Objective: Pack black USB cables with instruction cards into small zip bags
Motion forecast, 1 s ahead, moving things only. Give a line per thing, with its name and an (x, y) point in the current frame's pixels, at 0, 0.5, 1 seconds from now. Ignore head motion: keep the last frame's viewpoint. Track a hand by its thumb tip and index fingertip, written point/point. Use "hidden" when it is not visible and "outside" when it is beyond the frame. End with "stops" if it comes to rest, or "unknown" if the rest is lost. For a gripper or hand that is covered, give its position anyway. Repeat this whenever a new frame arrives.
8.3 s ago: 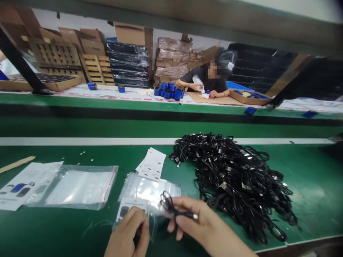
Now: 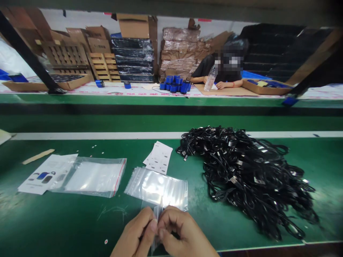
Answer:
right hand: (162, 234)/(162, 238) (156, 230)/(160, 238) (157, 236)/(157, 213)

